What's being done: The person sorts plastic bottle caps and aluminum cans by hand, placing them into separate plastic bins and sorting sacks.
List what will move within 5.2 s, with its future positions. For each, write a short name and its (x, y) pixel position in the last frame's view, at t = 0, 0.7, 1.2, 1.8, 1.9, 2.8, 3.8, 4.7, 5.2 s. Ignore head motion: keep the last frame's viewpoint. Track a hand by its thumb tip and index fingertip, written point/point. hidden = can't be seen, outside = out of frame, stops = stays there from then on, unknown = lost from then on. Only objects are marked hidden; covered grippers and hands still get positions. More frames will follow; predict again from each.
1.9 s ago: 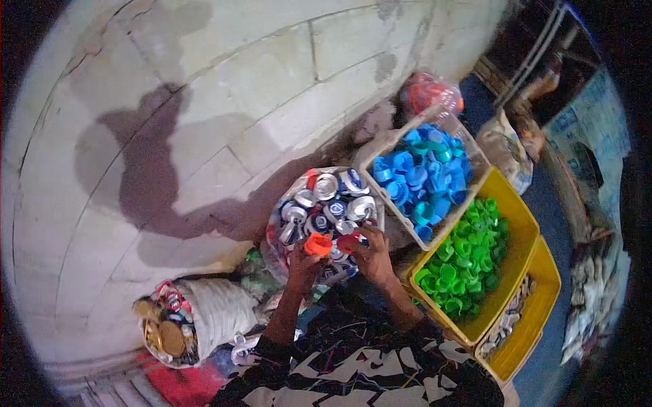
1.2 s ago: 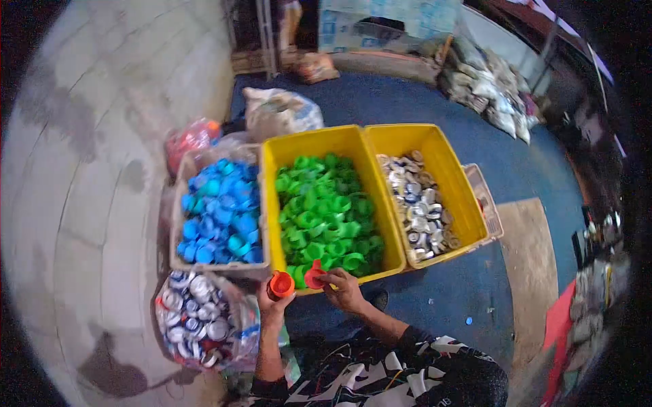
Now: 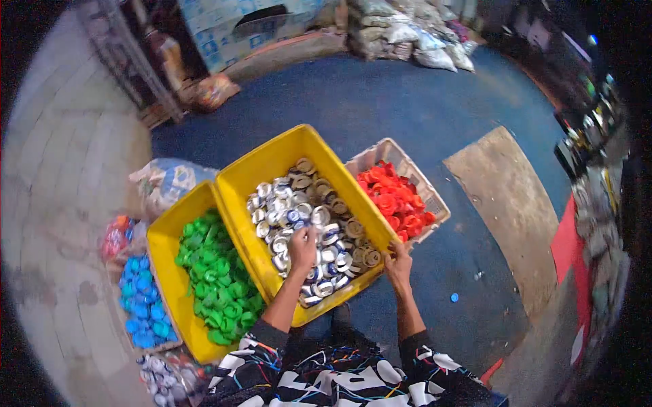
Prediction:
crushed blue and silver can: hidden hidden hidden hidden (147, 391) (148, 397) (145, 388) (277, 276) hidden
crushed blue and silver can: (158, 364) (158, 364) (158, 364) (156, 365) (164, 365) (158, 380) (161, 359) (312, 294) hidden
left hand: (315, 228)/(315, 235) (190, 387)/(196, 389) (176, 405)/(176, 404) (154, 394)/(153, 394) (149, 388)/(145, 387) (151, 396)/(150, 394) (142, 391)/(142, 383) (269, 288)/(263, 269) (185, 344)/(188, 352)
right hand: (386, 252)/(393, 240) (197, 343)/(192, 338) (156, 371)/(152, 371) (159, 373)/(155, 371) (167, 374)/(165, 372) (158, 391)/(153, 386) (162, 372)/(159, 371) (306, 310)/(307, 297) (232, 321)/(228, 314)

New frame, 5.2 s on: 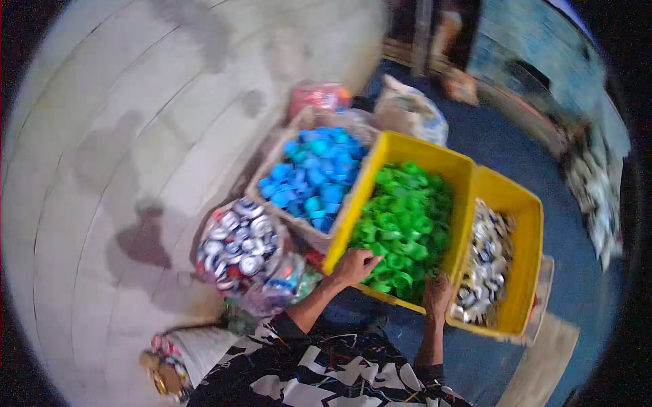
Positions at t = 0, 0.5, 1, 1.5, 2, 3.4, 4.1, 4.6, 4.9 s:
crushed blue and silver can: (248, 210) (248, 210) (243, 208) (236, 233) (237, 244) (233, 245) (226, 249) (277, 249) (365, 273)
crushed blue and silver can: hidden (229, 252) (229, 252) (224, 248) (234, 253) (223, 254) (222, 259) (264, 256) (337, 259)
left hand: (381, 258)/(365, 263) (233, 278)/(236, 285) (220, 281)/(221, 289) (217, 255)/(213, 238) (217, 256)/(215, 243) (208, 255)/(216, 251) (206, 256)/(215, 253) (236, 246)/(247, 249) (320, 245)/(331, 248)
right hand: (430, 278)/(435, 271) (273, 244)/(270, 237) (252, 214)/(251, 207) (247, 245)/(243, 239) (249, 255)/(236, 245) (236, 258)/(237, 253) (228, 253)/(230, 253) (282, 269)/(276, 262) (362, 296)/(358, 284)

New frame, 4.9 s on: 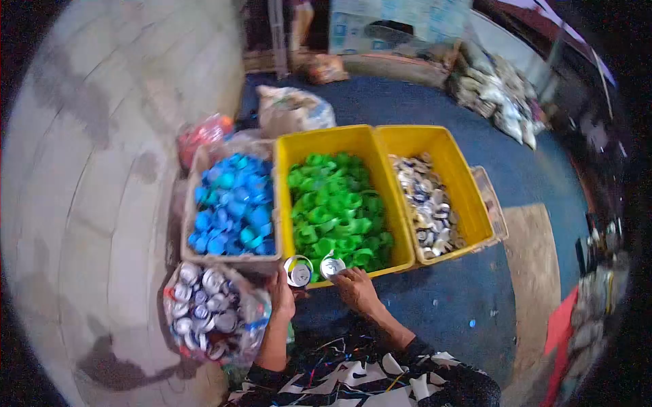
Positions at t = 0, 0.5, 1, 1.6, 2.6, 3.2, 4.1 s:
crushed blue and silver can: (332, 267) (470, 230) hidden hidden hidden hidden hidden
crushed blue and silver can: (298, 271) (432, 211) hidden hidden hidden hidden hidden
crushed blue and silver can: (189, 273) (189, 273) (189, 273) (189, 273) (189, 274) (229, 289) (216, 300)
crushed blue and silver can: hidden hidden hidden hidden (180, 310) (182, 292) (180, 328)
left hand: (278, 265)/(289, 263) (434, 195)/(432, 194) (409, 197)/(411, 204) (285, 279)/(293, 291) (203, 353)/(211, 355) (175, 301)/(176, 293) (178, 332)/(176, 332)
right hand: (343, 286)/(333, 279) (467, 241)/(468, 237) (455, 245)/(458, 236) (362, 244)/(359, 235) (187, 287)/(184, 280) (224, 294)/(222, 292) (219, 305)/(217, 289)

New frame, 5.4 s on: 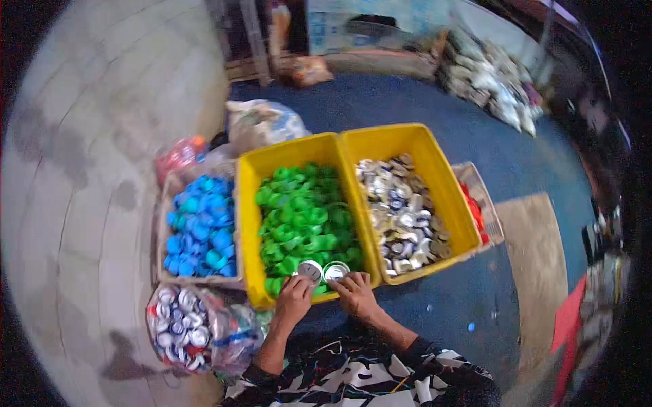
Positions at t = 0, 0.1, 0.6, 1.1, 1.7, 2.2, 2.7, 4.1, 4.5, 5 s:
crushed blue and silver can: (335, 273) (384, 260) (472, 218) hidden hidden hidden hidden hidden hidden hidden
crushed blue and silver can: (310, 272) (345, 261) (412, 212) hidden hidden hidden hidden hidden hidden hidden
left hand: (311, 287)/(311, 284) (350, 275)/(349, 272) (417, 223)/(421, 219) (371, 253)/(359, 260) (244, 323)/(244, 332) (192, 358)/(193, 363) (196, 372)/(197, 375) (186, 355)/(187, 354) (188, 353)/(185, 348) (166, 350)/(161, 347)
right hand: (341, 294)/(330, 281) (374, 286)/(367, 272) (450, 243)/(452, 229) (417, 263)/(418, 253) (284, 279)/(279, 273) (210, 342)/(206, 337) (163, 317)/(157, 315) (188, 320)/(188, 311) (190, 329)/(192, 320) (182, 329)/(186, 322)

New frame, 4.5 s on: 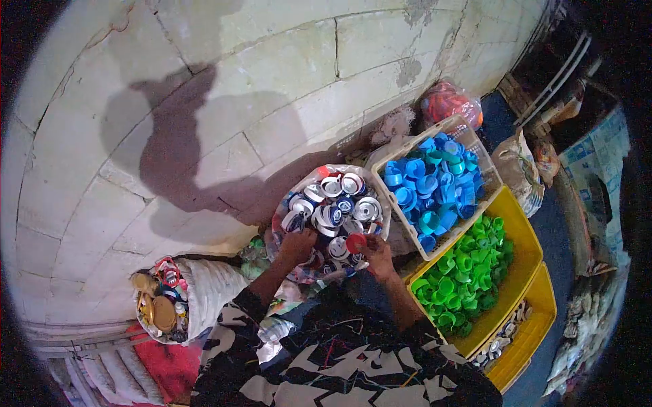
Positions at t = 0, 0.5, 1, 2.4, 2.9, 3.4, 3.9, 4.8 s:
red plastic cap: (356, 243) (352, 239) (346, 244) (470, 364) outside hidden hidden hidden
red plastic cap: hidden (321, 241) (314, 246) (479, 347) (517, 400) hidden hidden hidden
left hand: (310, 244)/(312, 237) (297, 222)/(296, 213) (302, 241)/(304, 232) (480, 346)/(479, 341) (519, 396)/(517, 395) (506, 372)/(502, 371) (431, 333)/(425, 340) (322, 261)/(314, 256)
right hand: (357, 245)/(361, 238) (356, 241)/(358, 235) (349, 245)/(352, 241) (473, 371)/(472, 365) outside (494, 402)/(491, 401) (477, 348)/(470, 356) (337, 261)/(339, 251)

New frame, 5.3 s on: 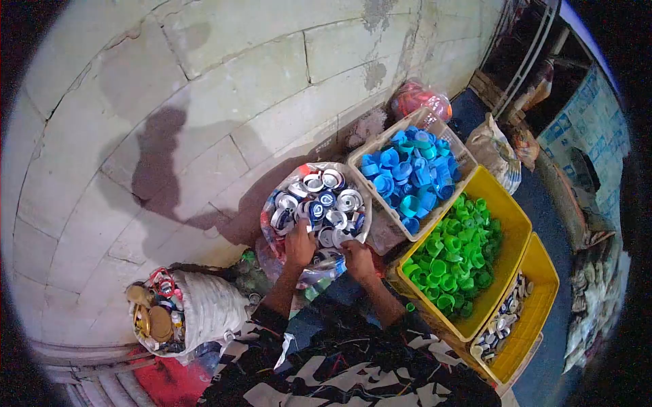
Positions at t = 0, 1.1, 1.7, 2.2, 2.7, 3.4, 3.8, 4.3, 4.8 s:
crushed silver can: (342, 239) (372, 235) (377, 229) (420, 273) (501, 346) hidden hidden hidden hidden
crushed blue and silver can: (304, 216) (340, 206) (342, 232) (389, 264) (511, 313) hidden hidden hidden hidden
left hand: (310, 234)/(307, 224) (332, 212)/(329, 207) (329, 232)/(334, 233) (392, 272)/(391, 266) (502, 320)/(509, 313) (481, 318)/(471, 318) (395, 298)/(383, 299) (295, 262)/(291, 261) (286, 256)/(280, 255)
right hand: (345, 251)/(344, 244) (372, 252)/(374, 247) (362, 251)/(367, 242) (410, 293)/(417, 286) (487, 352)/(490, 353) (493, 340)/(498, 334) (443, 305)/(449, 295) (327, 244)/(327, 235) (310, 214)/(307, 199)

